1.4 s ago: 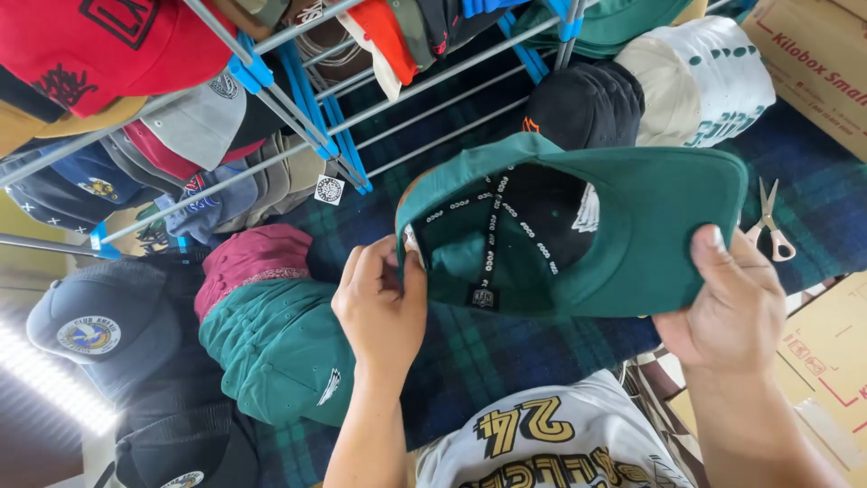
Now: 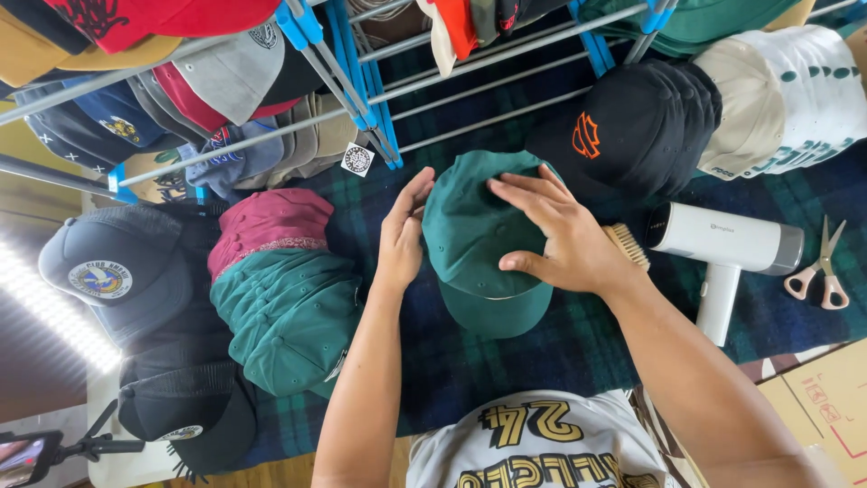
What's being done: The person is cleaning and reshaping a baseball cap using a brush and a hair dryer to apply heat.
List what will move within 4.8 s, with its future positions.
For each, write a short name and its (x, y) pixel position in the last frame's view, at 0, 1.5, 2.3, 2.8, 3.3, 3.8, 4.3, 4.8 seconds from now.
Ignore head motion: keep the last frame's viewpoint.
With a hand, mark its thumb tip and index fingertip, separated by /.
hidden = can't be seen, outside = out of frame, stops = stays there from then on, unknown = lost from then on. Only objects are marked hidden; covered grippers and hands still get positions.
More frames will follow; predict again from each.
green baseball cap: (490, 237) (491, 226) (491, 226) (485, 195) (491, 196) (494, 206) (493, 205) (487, 210)
wooden brush: (627, 249) (627, 249) (627, 249) (627, 249) (627, 249) (603, 251) (533, 244) (525, 307)
left hand: (415, 224)/(427, 172) (406, 182)/(462, 157) (418, 232)/(432, 183) (414, 214)/(418, 170) (420, 234)/(412, 184) (475, 290)/(436, 254) (477, 291)/(440, 253) (457, 292)/(434, 262)
right hand: (494, 270)/(495, 185) (545, 175)/(504, 147) (569, 181)/(519, 157) (556, 158)/(533, 123) (552, 212)/(550, 159) (603, 278)/(624, 252) (542, 269)/(554, 243) (539, 336)/(539, 318)

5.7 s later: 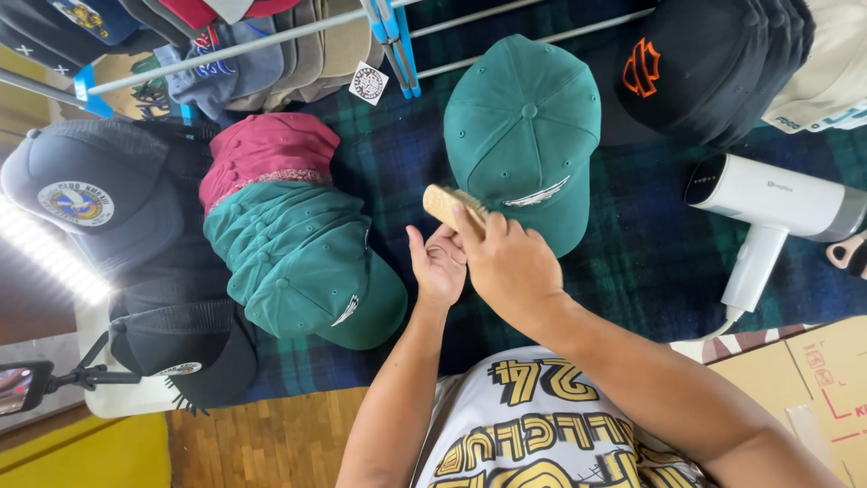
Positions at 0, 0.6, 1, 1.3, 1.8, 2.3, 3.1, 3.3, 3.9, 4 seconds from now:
green baseball cap: (523, 141) (519, 148) (521, 151) (516, 153) (520, 152) (541, 148) stops
wooden brush: (458, 213) (571, 133) (599, 101) (631, 194) (633, 230) stops
white hair dryer-style steamer: (775, 206) (775, 206) (775, 206) (775, 206) (775, 206) (782, 210) (740, 206) (729, 202) (693, 188) (687, 187)
left hand: (407, 229)/(470, 216) (486, 238)/(478, 211) (485, 235)/(483, 215) (484, 238)/(483, 218) (489, 238)/(442, 201) (590, 162)/(593, 175) (506, 179)/(487, 181) (590, 169)/(603, 159) (488, 126)/(477, 141) (471, 137)/(458, 167)
right hand: (479, 239)/(459, 212) (605, 162)/(590, 127) (611, 122)/(600, 103) (639, 227)/(640, 197) (765, 256)/(814, 246) (748, 255)/(766, 246) (682, 250)/(686, 250) (676, 248)/(671, 260) (644, 231)/(649, 226) (639, 227)/(640, 232)

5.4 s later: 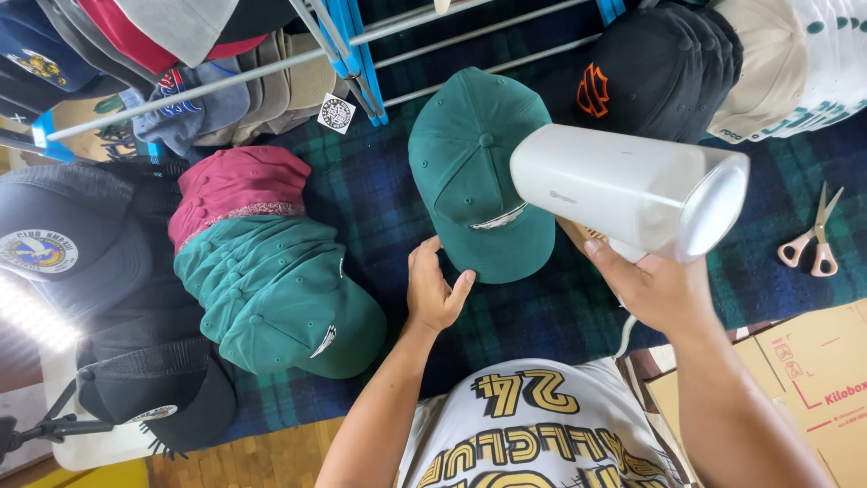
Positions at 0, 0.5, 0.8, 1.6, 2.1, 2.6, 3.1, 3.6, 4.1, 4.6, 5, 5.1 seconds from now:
green baseball cap: (481, 174) (480, 176) (482, 176) (481, 175) (480, 177) (477, 179) (497, 176) (498, 175) (479, 168) stops
white hair dryer-style steamer: (626, 194) (582, 87) (581, 80) (634, 158) (628, 189) (603, 231) (614, 247) (612, 244) (606, 241) (549, 239) (479, 262) (464, 274)
left hand: (469, 271)/(454, 235) (469, 272)/(453, 236) (469, 272)/(453, 236) (475, 275)/(450, 240) (475, 275)/(451, 240) (458, 267)/(423, 233) (540, 190)/(551, 180) (568, 169)/(557, 178) (387, 174)/(395, 192) (432, 253)/(413, 248) (402, 265)/(395, 249) (393, 268)/(390, 248)
right hand: (593, 247)/(600, 203) (568, 180)/(598, 146) (587, 161)/(628, 107) (614, 207)/(606, 195) (597, 233)/(599, 224) (571, 265)/(568, 263) (580, 274)/(582, 271) (582, 273)/(583, 266) (580, 269)/(565, 290) (575, 303)/(580, 262) (504, 325)/(526, 277) (499, 334)/(508, 292)

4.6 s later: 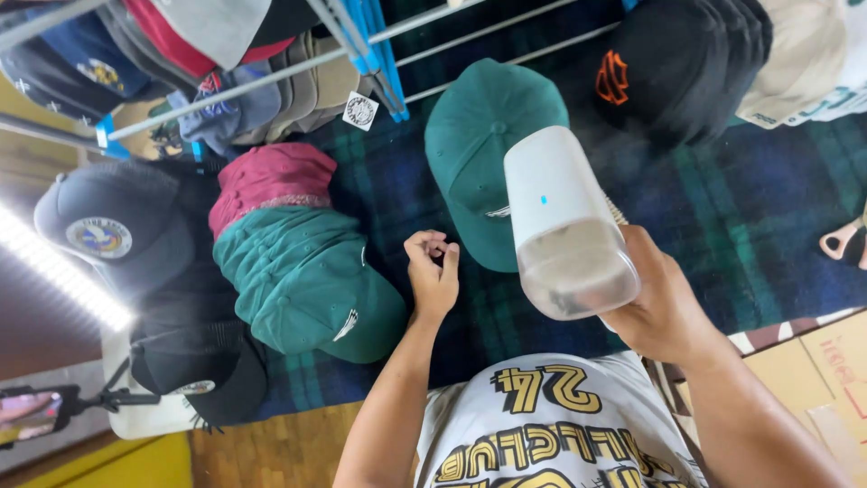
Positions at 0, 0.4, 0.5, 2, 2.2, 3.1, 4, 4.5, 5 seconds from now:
white hair dryer-style steamer: (566, 224) (497, 248) (482, 260) (642, 213) (644, 203) (455, 280) (668, 181) (601, 52) (527, 14)
left hand: (453, 242)/(435, 238) (423, 253)/(417, 238) (414, 255)/(412, 237) (415, 254)/(416, 237) (412, 255)/(415, 237) (395, 259)/(402, 239) (475, 221)/(436, 172) stops
right hand: (592, 287)/(597, 246) (521, 309)/(543, 263) (516, 319)/(526, 278) (634, 259)/(629, 261) (637, 248)/(629, 257) (477, 323)/(492, 286) (667, 219)/(659, 192) (604, 112)/(623, 102) (555, 23)/(581, 28)

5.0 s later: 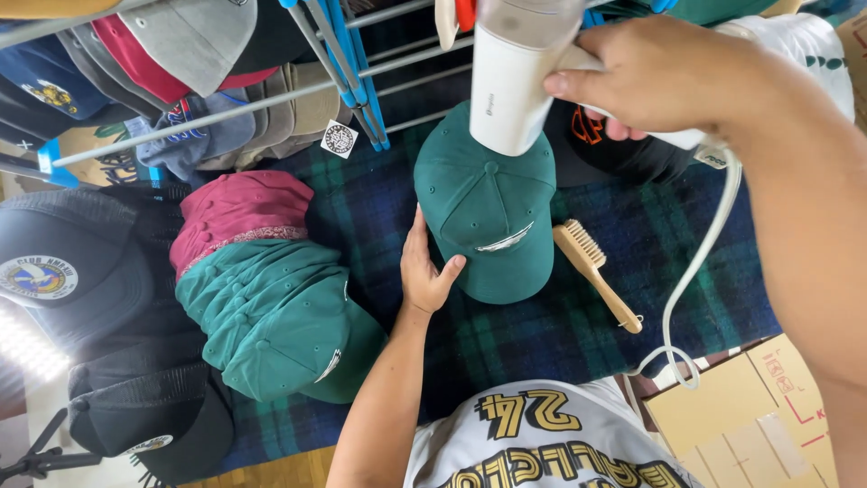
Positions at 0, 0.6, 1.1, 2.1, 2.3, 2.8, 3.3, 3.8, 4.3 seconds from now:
green baseball cap: (486, 199) (488, 200) (487, 198) (482, 199) (484, 198) (481, 216) (468, 228) (478, 207) (495, 197)
white hair dryer-style steamer: (523, 68) (521, 64) (613, 71) (628, 228) (630, 245) (626, 263) (627, 270) (635, 267) (612, 291)
left hand: (460, 255)/(419, 203) (463, 254)/(420, 204) (464, 254)/(425, 203) (380, 190)/(419, 154) (382, 146)/(441, 127) (363, 213)/(409, 177) (474, 308)/(372, 222) (490, 274)/(393, 233) (494, 286)/(381, 219)
right hand: (552, 79)/(572, 83) (550, 68)/(584, 89) (641, 80)/(619, 107) (641, 250)/(595, 261) (640, 262)/(589, 279) (625, 285)/(589, 300) (624, 289)/(586, 307) (629, 305)/(611, 263) (580, 329)/(579, 319)

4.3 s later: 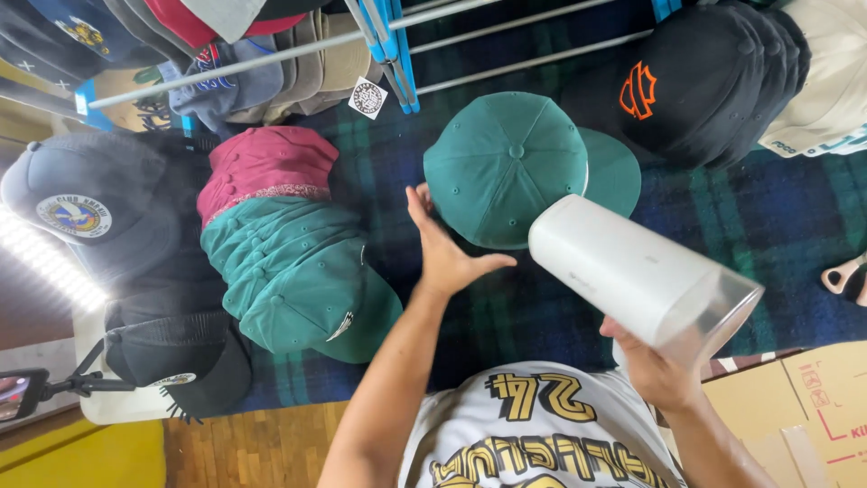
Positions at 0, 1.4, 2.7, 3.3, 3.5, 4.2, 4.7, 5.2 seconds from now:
green baseball cap: (526, 169) (509, 189) (534, 183) (533, 187) (532, 186) (534, 185) (510, 187) (523, 217)
white hair dryer-style steamer: (642, 281) (612, 222) (556, 338) (659, 296) (663, 288) (581, 348) (604, 231) (477, 190)
left hand: (516, 263)/(403, 184) (532, 274)/(451, 208) (497, 267)/(449, 208) stops
right hand: (602, 317)/(602, 306) (601, 294)/(651, 300) (590, 348)/(582, 339) (616, 317)/(608, 332) (621, 307)/(606, 322) (562, 333)/(556, 326) (618, 315)/(622, 316) (543, 255)/(581, 239)

